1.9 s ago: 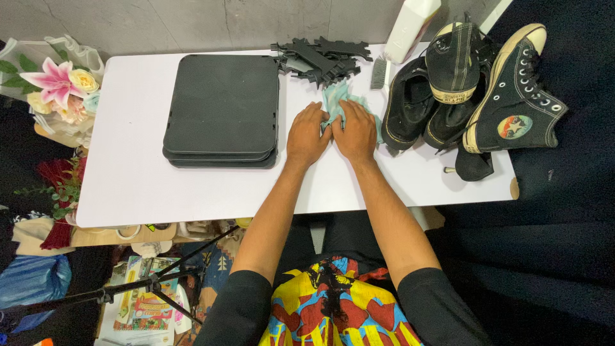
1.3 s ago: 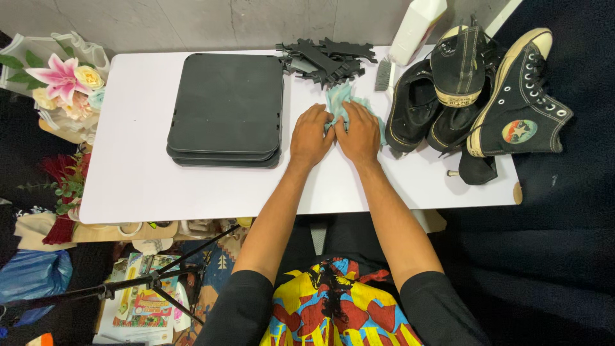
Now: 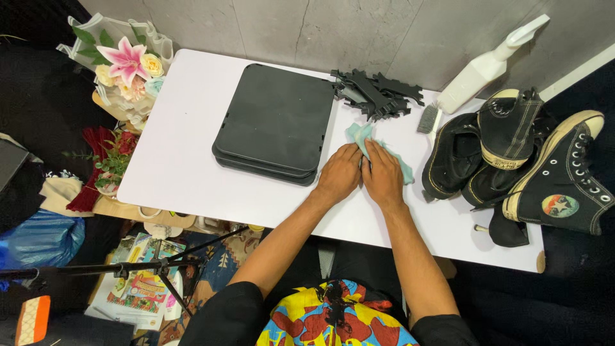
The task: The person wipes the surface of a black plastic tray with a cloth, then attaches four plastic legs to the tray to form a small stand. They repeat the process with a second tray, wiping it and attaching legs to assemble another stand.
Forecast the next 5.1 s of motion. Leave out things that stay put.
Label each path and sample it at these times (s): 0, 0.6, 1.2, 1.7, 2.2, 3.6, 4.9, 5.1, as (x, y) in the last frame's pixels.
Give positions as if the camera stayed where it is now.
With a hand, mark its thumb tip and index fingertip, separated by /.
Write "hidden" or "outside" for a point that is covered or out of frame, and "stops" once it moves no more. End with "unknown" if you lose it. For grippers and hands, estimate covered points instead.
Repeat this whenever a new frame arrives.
light blue cloth: (373, 145) (335, 122) (292, 90) (292, 94) (297, 128) (337, 136) (339, 121) (331, 134)
black plastic tray: (276, 119) (276, 119) (276, 119) (276, 119) (284, 122) (305, 148) (323, 144) (323, 144)
stack of black trays: (273, 129) (273, 129) (273, 129) (273, 129) (269, 137) (226, 116) (216, 110) (216, 110)
left hand: (357, 165)/(359, 150) (327, 132)/(327, 111) (258, 101)/(235, 68) (257, 100)/(237, 75) (258, 106)/(243, 88) (195, 103)/(181, 96) (297, 136)/(292, 111) (293, 135)/(291, 111)
right hand: (365, 159)/(368, 139) (344, 124)/(345, 105) (281, 99)/(280, 81) (275, 107)/(276, 85) (284, 147)/(278, 128) (337, 155)/(339, 133) (320, 126)/(319, 105) (305, 142)/(301, 118)

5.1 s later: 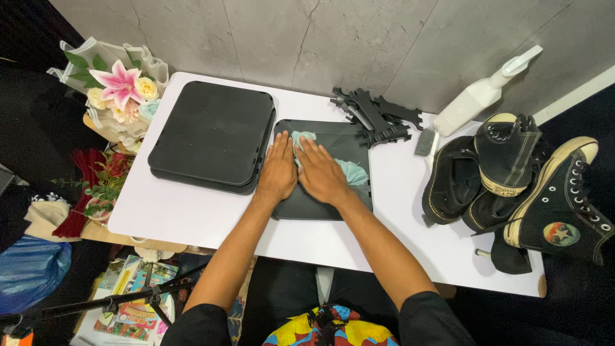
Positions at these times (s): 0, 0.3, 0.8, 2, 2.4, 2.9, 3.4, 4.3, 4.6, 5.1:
light blue cloth: (329, 161) (338, 179) (318, 144) (360, 148) (332, 167) (355, 170) (322, 155) (355, 193) (359, 162) (315, 141)
right hand: (302, 169)/(299, 145) (327, 193)/(318, 167) (301, 153)/(291, 131) (345, 150)/(346, 128) (314, 178)/(311, 152) (339, 180)/(338, 155) (303, 164)/(299, 141) (338, 205)/(334, 179) (341, 166)/(342, 143) (302, 147)/(292, 128)

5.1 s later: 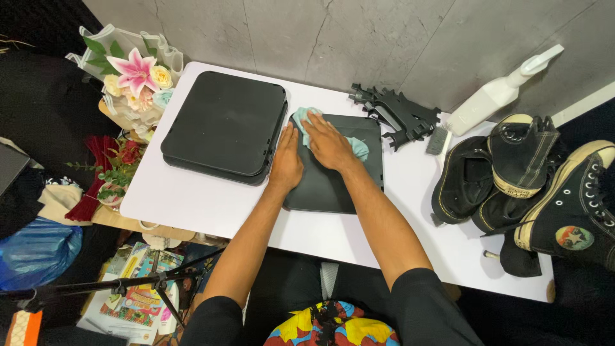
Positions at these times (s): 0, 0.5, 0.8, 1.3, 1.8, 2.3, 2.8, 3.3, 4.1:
light blue cloth: (327, 135) (350, 150) (340, 197) (367, 159) (354, 189) (347, 170) (379, 166) (335, 136) (372, 154)
right hand: (313, 141)/(305, 121) (332, 155)/(329, 134) (319, 207)/(306, 188) (344, 160)/(348, 138) (324, 198)/(326, 171) (313, 179)/(317, 154) (349, 171)/(354, 147) (308, 144)/(298, 125) (345, 162)/(337, 142)

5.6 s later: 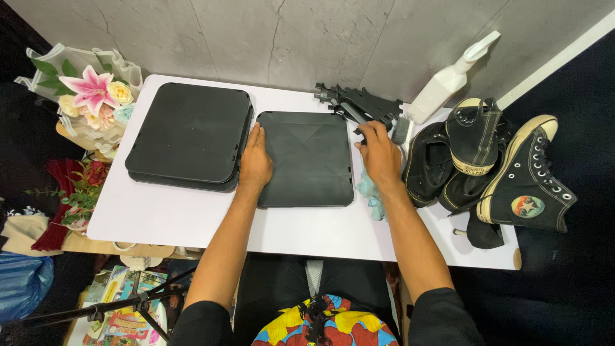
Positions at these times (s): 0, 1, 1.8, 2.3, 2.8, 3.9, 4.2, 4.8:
black plastic leg: (357, 117) (347, 140) (315, 134) (252, 103) (257, 95) stops
left hand: (257, 152)/(260, 127) (323, 150)/(327, 144) (315, 144)/(311, 138) (255, 108)/(248, 110) (258, 100)/(252, 98) (259, 106)/(252, 104) (269, 112)/(241, 96) (303, 145)/(296, 133)
right hand: (357, 145)/(361, 128) (388, 113)/(367, 108) (332, 145)/(330, 133) (321, 161)/(323, 146) (321, 161)/(323, 146) (322, 160)/(324, 144) (323, 160)/(325, 144) (322, 120)/(323, 106)

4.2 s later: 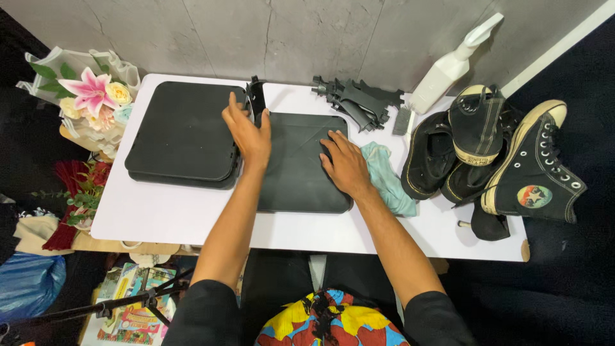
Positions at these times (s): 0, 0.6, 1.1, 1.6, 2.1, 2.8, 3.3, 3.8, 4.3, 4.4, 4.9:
black plastic leg: hidden (324, 87) (316, 89) (358, 93) (362, 116) (364, 88) (339, 95) (340, 93) (340, 101) stops
left hand: (265, 112)/(235, 98) (301, 144)/(294, 133) stops
right hand: (322, 158)/(323, 142) (320, 117)/(321, 103) (321, 108)/(318, 95) (371, 87)/(380, 65) (365, 118)/(366, 116) (360, 102)/(361, 106) (341, 107)/(350, 105) (339, 110)/(349, 109) (339, 116)/(348, 117) (339, 117)/(349, 117) (345, 123)/(351, 114)

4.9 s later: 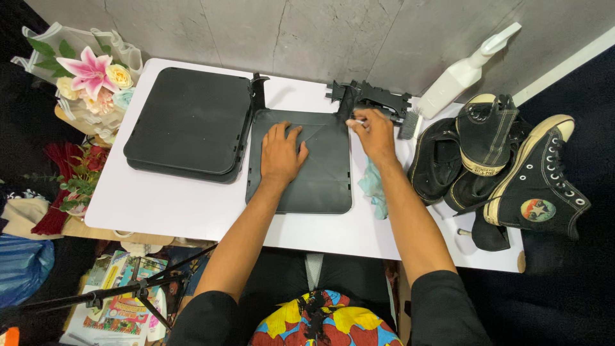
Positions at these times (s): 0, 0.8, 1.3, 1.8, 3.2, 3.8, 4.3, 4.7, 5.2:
black plastic leg: hidden (385, 96) (374, 95) (393, 71) (295, 121) (266, 137) (247, 135) (237, 150) (247, 134)
black plastic leg: hidden hidden hidden hidden (357, 130) (347, 135) (381, 133) (365, 144) (367, 156)
left hand: (303, 145)/(298, 126) (303, 146)/(297, 128) (303, 144)/(296, 126) (306, 143)/(300, 127) (280, 134)/(271, 115) (257, 111)/(241, 92) (227, 121)/(253, 106) (217, 146)/(236, 116) (236, 157)/(245, 122)
right hand: (351, 123)/(358, 114) (378, 111)/(382, 95) (377, 112)/(382, 91) (383, 89)/(397, 68) (367, 136)/(353, 118) (362, 143)/(344, 127) (357, 133)/(362, 135) (352, 141)/(355, 152) (358, 160)/(356, 165)

